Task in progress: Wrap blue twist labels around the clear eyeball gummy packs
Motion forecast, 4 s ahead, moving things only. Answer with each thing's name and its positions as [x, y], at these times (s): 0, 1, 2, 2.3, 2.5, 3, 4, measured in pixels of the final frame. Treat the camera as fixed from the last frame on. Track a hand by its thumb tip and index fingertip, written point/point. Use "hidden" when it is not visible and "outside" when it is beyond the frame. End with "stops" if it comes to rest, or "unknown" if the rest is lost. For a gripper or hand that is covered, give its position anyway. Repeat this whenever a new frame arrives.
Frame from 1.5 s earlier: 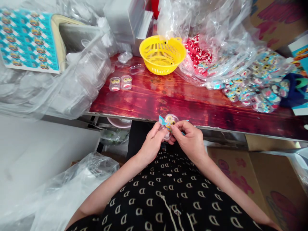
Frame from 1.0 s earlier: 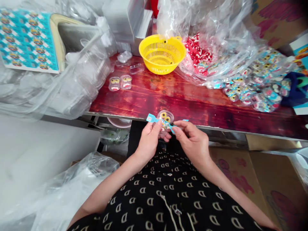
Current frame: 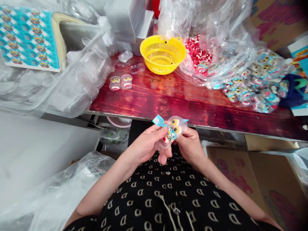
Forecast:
clear eyeball gummy pack: [173, 130] [174, 126] [174, 145] [174, 149] [172, 151] [173, 155] hidden
blue twist label: [170, 133] [166, 128] [168, 139] [168, 144] [167, 150] [162, 155] hidden
left hand: [167, 128]/[173, 135] [170, 129]/[172, 123] [171, 140]/[173, 134] [170, 145]/[174, 133] [170, 147]/[175, 131] [173, 144]/[177, 139] [139, 109]/[138, 106]
right hand: [170, 135]/[170, 135] [170, 133]/[170, 135] [176, 142]/[169, 143] [174, 147]/[168, 145] [173, 149]/[166, 146] [171, 154]/[167, 154] [209, 72]/[205, 71]

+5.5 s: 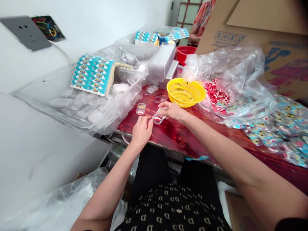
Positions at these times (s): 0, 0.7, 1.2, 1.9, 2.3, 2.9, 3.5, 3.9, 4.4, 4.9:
clear eyeball gummy pack: [159, 116] [185, 143] [180, 145] [188, 149] [189, 150] [185, 149] [179, 142] [185, 146] [190, 155] [199, 163]
blue twist label: [197, 158] [197, 158] [196, 159] [188, 151] [186, 150] [184, 150] [179, 143] [183, 147] [188, 155] [196, 165]
left hand: [153, 120]/[153, 119] [185, 144]/[183, 144] [182, 145]/[180, 145] [188, 154]/[188, 156] [189, 155]/[187, 156] [181, 147]/[183, 153] [176, 143]/[179, 148] [183, 144]/[184, 149] [188, 152]/[190, 164] [197, 164]/[195, 176]
right hand: [158, 114]/[158, 109] [206, 151]/[199, 144] [202, 158]/[200, 164] [195, 155]/[195, 158] [192, 153]/[192, 157] [192, 156]/[188, 155] [204, 153]/[201, 144] [196, 151]/[196, 154] [192, 158]/[190, 161] [194, 164]/[193, 170]

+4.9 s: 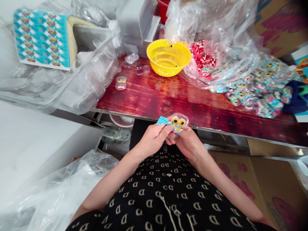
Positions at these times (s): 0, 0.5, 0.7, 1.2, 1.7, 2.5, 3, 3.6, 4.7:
clear eyeball gummy pack: [177, 125] [177, 127] [173, 122] [176, 126] [177, 141] [172, 149] [170, 148] [171, 153] [168, 122]
blue twist label: [175, 128] [175, 129] [171, 125] [166, 123] [169, 143] [165, 144] [166, 144] [166, 151] [170, 124]
left hand: [176, 126]/[175, 138] [174, 126]/[174, 132] [169, 123]/[171, 126] [165, 123]/[170, 126] [150, 124]/[170, 130] [170, 142]/[172, 144] [171, 140]/[171, 136] [172, 149]/[178, 136] [168, 126]/[163, 105]
right hand: [173, 127]/[173, 134] [172, 125]/[170, 126] [176, 126]/[174, 124] [176, 131]/[175, 128] [181, 139]/[176, 136] [174, 148]/[167, 146] [175, 146]/[167, 145] [174, 150]/[167, 147] [170, 123]/[167, 123]

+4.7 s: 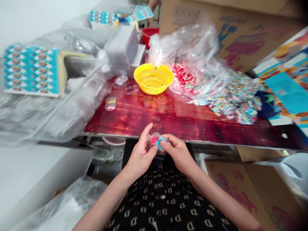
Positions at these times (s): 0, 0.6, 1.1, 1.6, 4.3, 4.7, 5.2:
clear eyeball gummy pack: [158, 141] [247, 63] hidden hidden hidden hidden hidden
blue twist label: [160, 142] [247, 66] hidden hidden hidden hidden hidden
clear eyeball gummy pack: [111, 104] [111, 104] [111, 102] [150, 121] [147, 122] stops
sheet of blue labels: [32, 71] [32, 71] [32, 71] [32, 71] [35, 70] [73, 67] [103, 22]
left hand: [159, 145]/[152, 124] [130, 123]/[132, 119] [115, 108]/[115, 106] [155, 133]/[152, 122] outside/[9, 56] [89, 104]/[98, 93] [58, 96]/[42, 78]
right hand: [159, 142]/[158, 142] [238, 73]/[238, 73] [184, 113]/[181, 107] [165, 122]/[161, 120] [162, 124]/[160, 119] [132, 59]/[121, 69] [150, 59]/[162, 30]

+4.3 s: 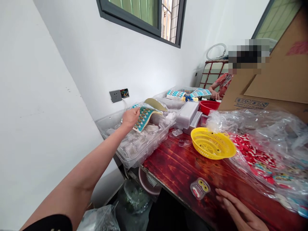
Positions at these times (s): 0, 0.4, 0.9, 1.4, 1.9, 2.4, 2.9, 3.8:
sheet of blue labels: [143, 117] [173, 129] [202, 118] [219, 142] [259, 172] [286, 203] [297, 224] outside
left hand: [138, 111]/[140, 111] [170, 151]/[178, 147] [163, 144]/[154, 128] [178, 150]/[170, 132] [193, 157]/[175, 122] [195, 165]/[185, 145] [194, 172]/[187, 159] [243, 224]/[230, 213]
right hand: [222, 202]/[218, 191] [213, 137]/[198, 136] [234, 147]/[243, 129] outside outside outside unknown

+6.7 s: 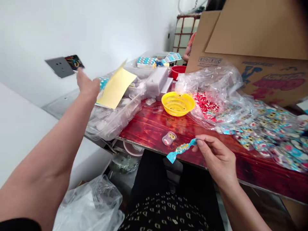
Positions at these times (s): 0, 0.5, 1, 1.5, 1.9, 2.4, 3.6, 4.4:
clear eyeball gummy pack: [169, 139] [169, 139] [169, 139] [172, 137] [171, 137] [173, 141] [180, 145] [179, 144]
blue twist label: [182, 148] [190, 151] [186, 158] [201, 140] [199, 140] [199, 138] [179, 144] [177, 144]
left hand: [107, 75]/[97, 66] [186, 150]/[186, 157] [182, 157]/[183, 162] [171, 134]/[169, 133] [170, 138]/[166, 136] [173, 142]/[172, 136] [184, 151]/[185, 151] [183, 150]/[183, 147]
right hand: [198, 142]/[196, 139] [203, 149]/[201, 143] [189, 155]/[187, 157] [206, 142]/[204, 142] [202, 139]/[202, 140] [201, 137]/[202, 138] [182, 143]/[184, 146] [180, 144]/[181, 147]

